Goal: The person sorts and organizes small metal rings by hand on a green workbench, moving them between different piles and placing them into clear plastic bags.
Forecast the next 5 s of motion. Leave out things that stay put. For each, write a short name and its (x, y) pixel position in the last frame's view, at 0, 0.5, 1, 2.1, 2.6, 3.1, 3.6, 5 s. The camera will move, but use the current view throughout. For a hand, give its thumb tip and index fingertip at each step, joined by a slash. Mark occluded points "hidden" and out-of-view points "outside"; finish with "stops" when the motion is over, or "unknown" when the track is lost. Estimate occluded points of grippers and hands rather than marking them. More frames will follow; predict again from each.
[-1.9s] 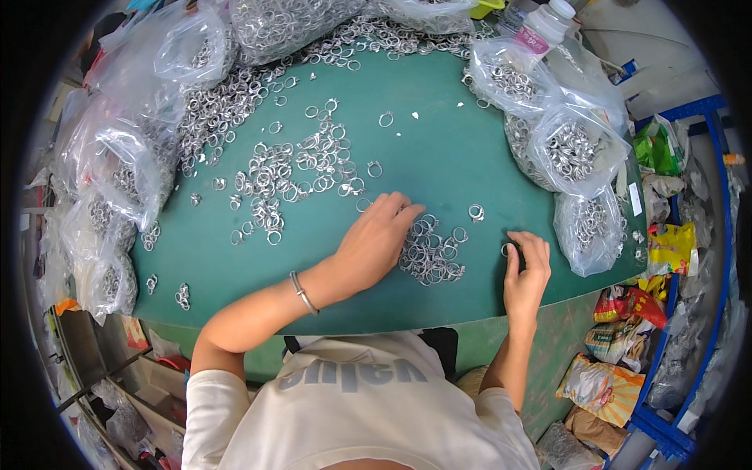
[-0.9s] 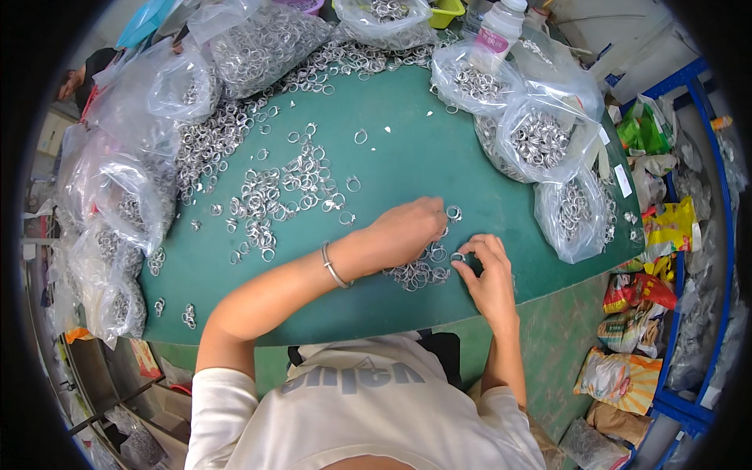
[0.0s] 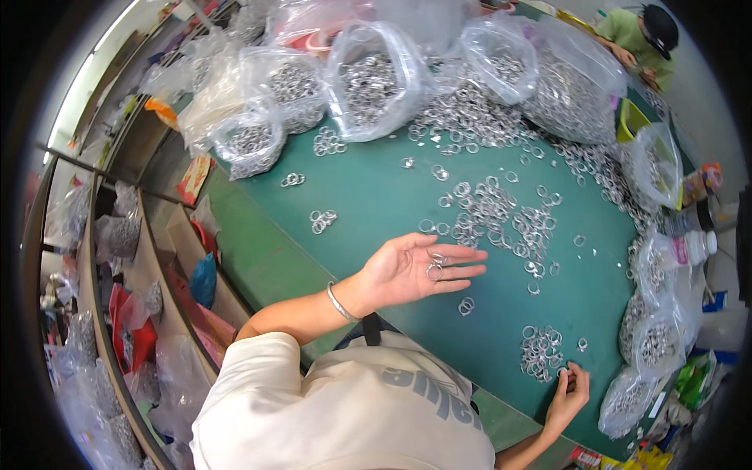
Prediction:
silver ring: (564, 371) (566, 374) (560, 363) (536, 366) hidden hidden hidden hidden
silver ring: (436, 266) (289, 228) hidden hidden hidden hidden hidden hidden
silver ring with setting: (582, 344) (582, 344) (582, 344) (582, 344) (582, 344) (582, 344) (555, 364) hidden
left hand: (435, 235)/(474, 252) (280, 207)/(298, 200) (326, 216)/(334, 203) (523, 354)/(526, 349) (524, 327)/(538, 319) (515, 336)/(542, 322) (519, 326)/(549, 320) (468, 394)/(482, 391)
right hand: (563, 373)/(568, 365) (567, 372)/(571, 372) (557, 368)/(569, 358) (543, 371)/(551, 362) (619, 408)/(624, 407) (571, 360)/(583, 342) (555, 377)/(563, 367) (539, 365)/(547, 365)

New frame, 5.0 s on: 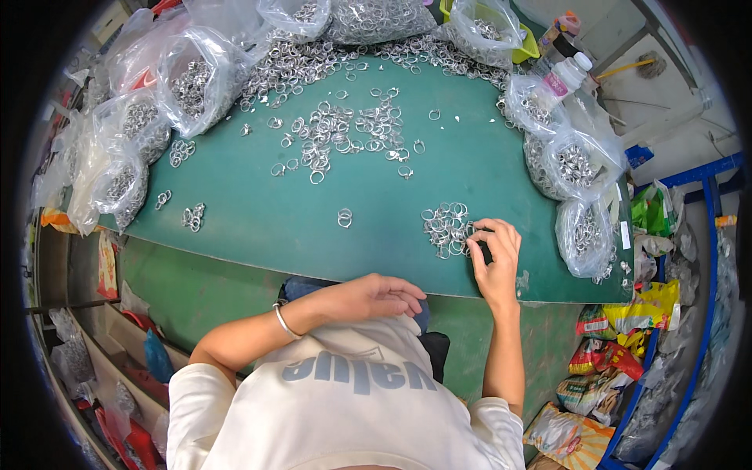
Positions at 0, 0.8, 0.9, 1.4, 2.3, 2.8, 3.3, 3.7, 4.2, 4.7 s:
small bunch of silver rings: (448, 229) (448, 229) (448, 229) (448, 229) (416, 233) (389, 263) (361, 307) (337, 310) (321, 270) (359, 211)
silver ring: hidden (397, 239) (377, 234) hidden hidden hidden hidden hidden hidden hidden
left hand: (406, 307)/(423, 299) (396, 238)/(412, 232) (366, 232)/(381, 224) (195, 218)/(196, 204) (395, 276)/(421, 295) (373, 257)/(414, 278) (379, 276)/(404, 292) (342, 278)/(360, 292) (328, 229)/(346, 245) (363, 184)/(378, 190)
right hand: (466, 245)/(473, 240) (430, 248)/(431, 230) (440, 242)/(439, 227) (489, 228)/(490, 204) (413, 245)/(422, 201) (388, 292)/(377, 259) (365, 328)/(356, 314) (352, 302)/(340, 295) (422, 241)/(412, 233) (488, 231)/(483, 225)

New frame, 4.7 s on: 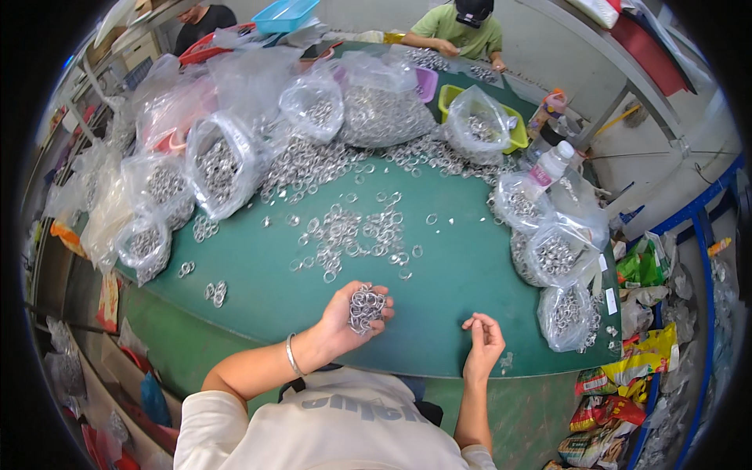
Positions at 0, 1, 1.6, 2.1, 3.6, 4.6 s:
loose pile of silver rings: (353, 235) (353, 235) (353, 235) (353, 235) (327, 226) (316, 227)
left hand: (368, 284)/(381, 291) (371, 43)/(373, 47) (390, 63)/(380, 68) (385, 77)/(371, 87) (338, 263)/(348, 247) (364, 327)/(377, 311)
right hand: (475, 320)/(471, 315) (459, 320)/(459, 315) (442, 250)/(443, 235) (403, 74)/(412, 68) (415, 227)/(419, 206) (366, 253)/(355, 243)

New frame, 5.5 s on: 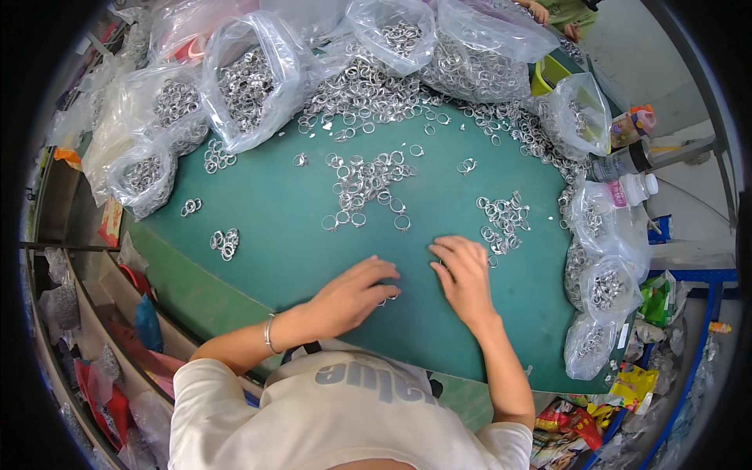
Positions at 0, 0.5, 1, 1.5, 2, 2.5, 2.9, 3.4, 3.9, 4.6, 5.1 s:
handful of silver rings: (503, 221) (503, 221) (482, 242) (484, 263) (484, 263) (484, 263) (484, 263) (484, 263) hidden hidden hidden
few silver rings: hidden hidden hidden (536, 237) (523, 259) (523, 259) hidden hidden hidden hidden hidden
silver ring: hidden hidden hidden hidden (444, 196) (451, 207) (448, 217) (457, 232) (115, 339) hidden hidden
left hand: (377, 300)/(396, 291) (386, 283)/(401, 268) (415, 248)/(437, 224) (444, 220)/(462, 198) (444, 189)/(457, 182) (444, 211)/(457, 205) (444, 215)/(454, 214) (454, 241)/(460, 230) (120, 338)/(115, 336) unknown
right hand: (436, 261)/(442, 242) (470, 248)/(475, 245) (470, 236)/(480, 223) (541, 218)/(530, 214) (536, 222)/(541, 208) (526, 245)/(528, 238) (497, 272)/(504, 264) (514, 257)/(517, 251) (393, 308)/(387, 304) (379, 306)/(372, 303) (383, 309)/(373, 299)

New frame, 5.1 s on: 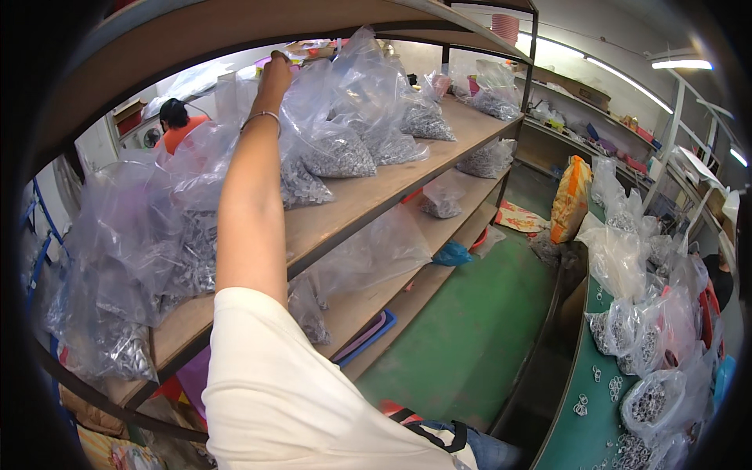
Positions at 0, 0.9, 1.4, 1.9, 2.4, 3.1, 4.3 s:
few silver rings: outside outside outside outside (567, 463) hidden hidden

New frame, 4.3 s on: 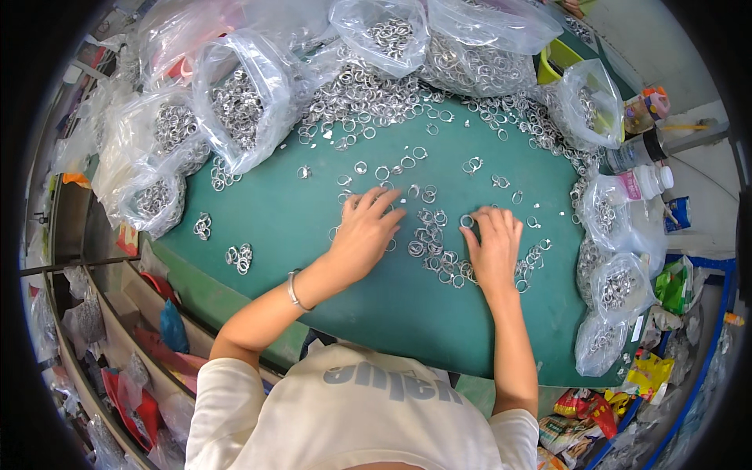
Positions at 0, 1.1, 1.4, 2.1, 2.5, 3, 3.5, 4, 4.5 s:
loose pile of silver rings: (394, 211) (366, 225) (366, 225) (366, 225) (366, 225) (366, 225) (358, 219) (349, 218) (336, 219)
silver ring: hidden (399, 197) (363, 182) (386, 162) (381, 266) hidden hidden hidden hidden
silver ring: hidden hidden (436, 163) (452, 179) (418, 245) hidden hidden hidden hidden
left hand: (393, 230)/(406, 216) (389, 200)/(392, 187) (370, 197)/(377, 174) (401, 165)/(396, 166) (384, 238)/(403, 248) (355, 244)/(369, 240) (348, 240)/(346, 215) (340, 235)/(344, 218) (349, 248)/(355, 228)
right hand: (466, 230)/(473, 217) (444, 186)/(445, 170) (438, 172)/(438, 159) (435, 175)/(431, 174) (410, 250)/(403, 235) (396, 215)/(397, 198) (417, 236)/(415, 228) (432, 237)/(428, 220) (416, 229)/(416, 219)

